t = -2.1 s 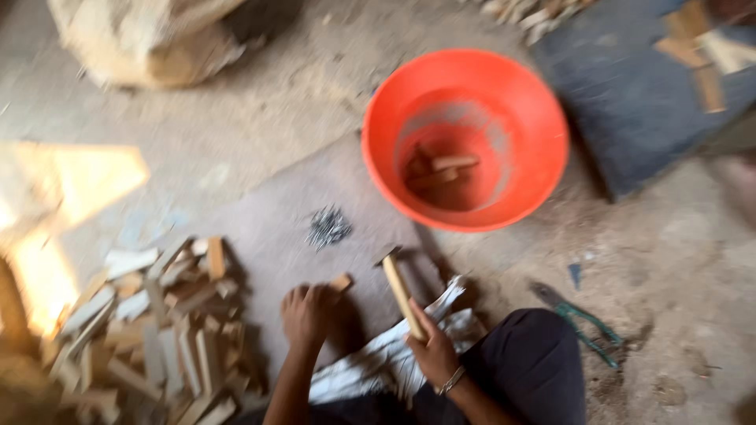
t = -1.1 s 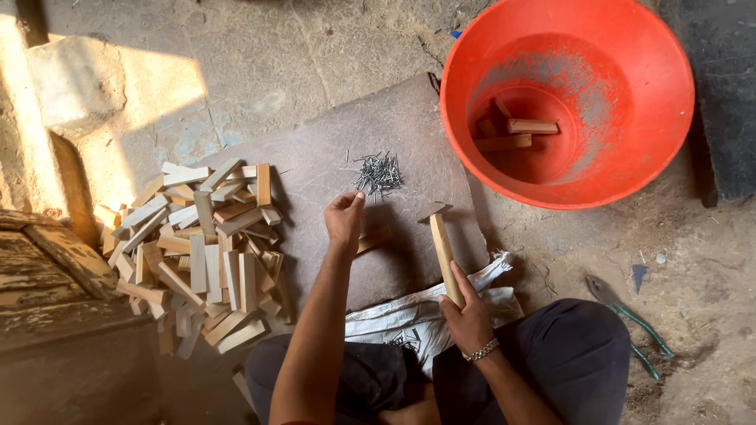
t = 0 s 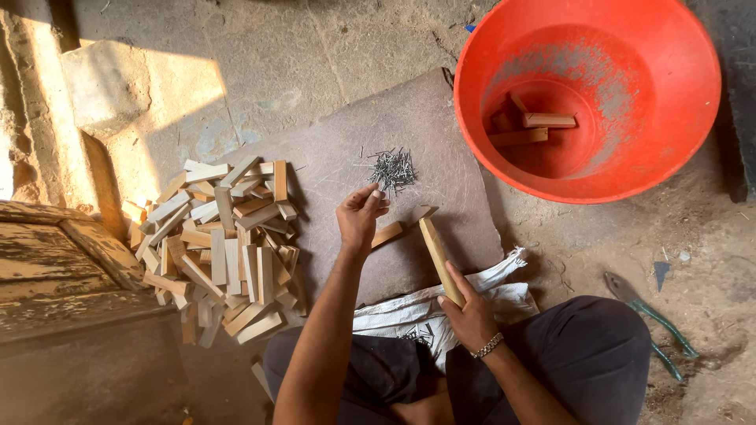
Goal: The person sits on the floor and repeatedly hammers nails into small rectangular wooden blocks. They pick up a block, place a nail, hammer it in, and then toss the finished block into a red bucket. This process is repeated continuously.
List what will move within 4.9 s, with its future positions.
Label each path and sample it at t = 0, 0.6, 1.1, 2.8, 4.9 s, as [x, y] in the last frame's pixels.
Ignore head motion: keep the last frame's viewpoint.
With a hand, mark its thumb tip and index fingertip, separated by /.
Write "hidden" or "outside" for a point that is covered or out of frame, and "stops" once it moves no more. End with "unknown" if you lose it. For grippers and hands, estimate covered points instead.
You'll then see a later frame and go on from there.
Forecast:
left hand: [378, 193]/[379, 186] [384, 213]/[384, 209] [394, 223]/[392, 219] [402, 229]/[380, 201] unknown

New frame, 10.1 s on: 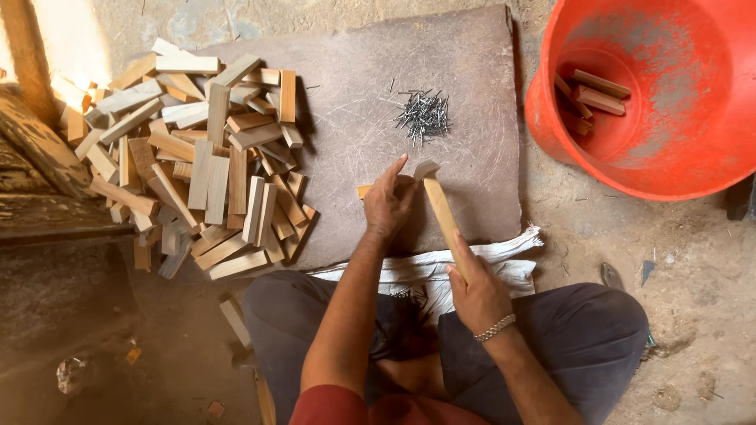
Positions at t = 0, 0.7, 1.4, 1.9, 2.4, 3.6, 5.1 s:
hammer with wooden handle: [445, 221] [466, 220] [478, 239] [482, 234] [480, 233] [462, 235] [446, 212]
left hand: [414, 186]/[404, 157] [411, 194]/[394, 152] [397, 176]/[390, 177] [403, 203]/[396, 192] [418, 152]/[407, 155] [405, 195]/[406, 190] [410, 182]/[390, 151]
right hand: [448, 270]/[461, 232] [457, 269]/[478, 239] [467, 284]/[488, 249] [469, 277]/[491, 241] [468, 273]/[490, 238] [455, 278]/[473, 239] [452, 265]/[460, 226]

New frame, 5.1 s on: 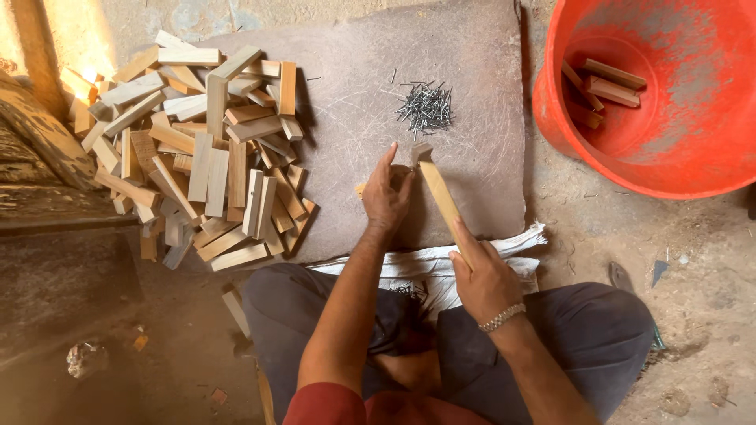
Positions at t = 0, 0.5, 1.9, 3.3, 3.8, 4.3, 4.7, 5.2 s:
hammer with wooden handle: [445, 205] [448, 210] [464, 233] [483, 228] [483, 228] [452, 220] [458, 227] [464, 231]
small pale wooden block: [383, 184] [382, 175] [632, 107] stops
small orange-brown wooden block: [287, 89] [287, 89] [279, 89] [401, 174] [396, 178] [396, 178] [378, 181] [376, 180]
left hand: [411, 174]/[390, 143] [398, 174]/[387, 145] [295, 111]/[275, 103] [399, 153]/[389, 155] [403, 141]/[397, 144] [392, 193]/[391, 183] [403, 172]/[404, 166] [403, 167]/[403, 166]
right hand: [451, 259]/[459, 220] [449, 265]/[463, 228] [451, 260]/[448, 250] [465, 254]/[465, 238] [466, 254]/[466, 237] [446, 267]/[469, 237] [448, 270]/[463, 243] [453, 265]/[460, 239]

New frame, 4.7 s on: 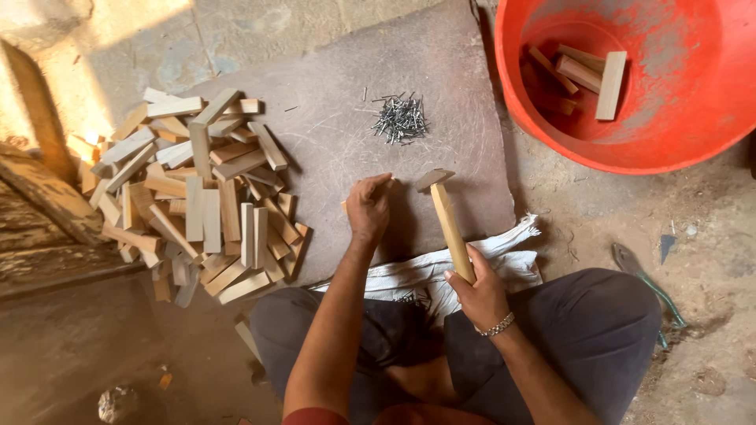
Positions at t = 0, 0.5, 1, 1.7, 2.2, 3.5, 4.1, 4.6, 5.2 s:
hammer with wooden handle: [450, 228] [456, 231] [450, 227] [431, 202] [442, 210] [466, 222] [466, 219] stops
small orange-brown wooden block: [369, 194] [366, 193] [364, 195] [367, 191] [370, 192] [392, 191] [392, 191] [392, 191] [384, 192]
left hand: [390, 182]/[390, 176] [389, 177]/[389, 176] [391, 178]/[392, 176] [394, 184]/[369, 153] [385, 190]/[371, 156] [384, 157]/[384, 155] [391, 135]/[392, 134] [395, 190]/[393, 189] [397, 180]/[397, 176]
right hand: [445, 273]/[458, 243] [448, 267]/[455, 240] [443, 268]/[462, 229] [441, 260]/[448, 220] [454, 268]/[461, 230] [460, 264]/[478, 227] [459, 262]/[476, 224] stops

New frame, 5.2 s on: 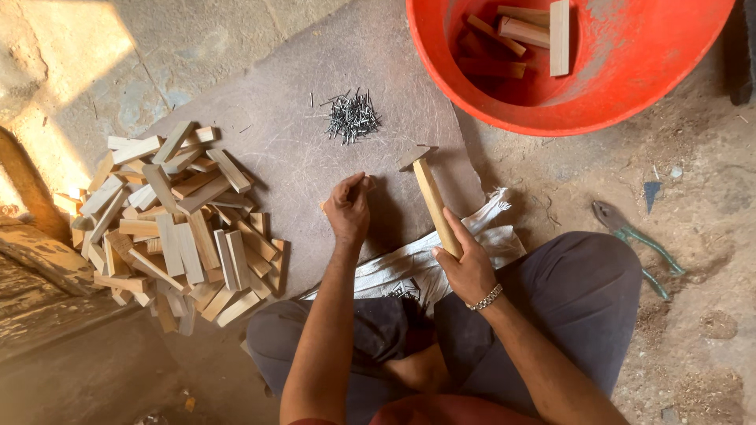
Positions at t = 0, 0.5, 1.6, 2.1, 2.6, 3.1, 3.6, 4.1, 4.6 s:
hammer with wooden handle: [435, 204] [436, 204] [394, 206] [397, 209] [440, 220] [436, 216] [434, 227] stops
small orange-brown wooden block: [348, 195] [348, 195] [346, 196] [349, 195] [354, 184] outside [546, 37] stops
small tan wooden block: [229, 170] [229, 170] [229, 170] [229, 170] [229, 170] [229, 170] [223, 180] [341, 219] [354, 216]
left hand: [365, 180]/[365, 176] [366, 180]/[364, 178] [378, 182]/[351, 160] [373, 190]/[348, 162] [351, 202]/[344, 178] [433, 63]/[410, 39] [243, 187]/[242, 203] [320, 236]/[312, 231] [355, 226]/[349, 214]
right hand: [434, 249]/[448, 207] [434, 250]/[449, 207] [417, 256]/[417, 221] [420, 252]/[416, 220] [437, 256]/[450, 217] [432, 246]/[439, 214] stops

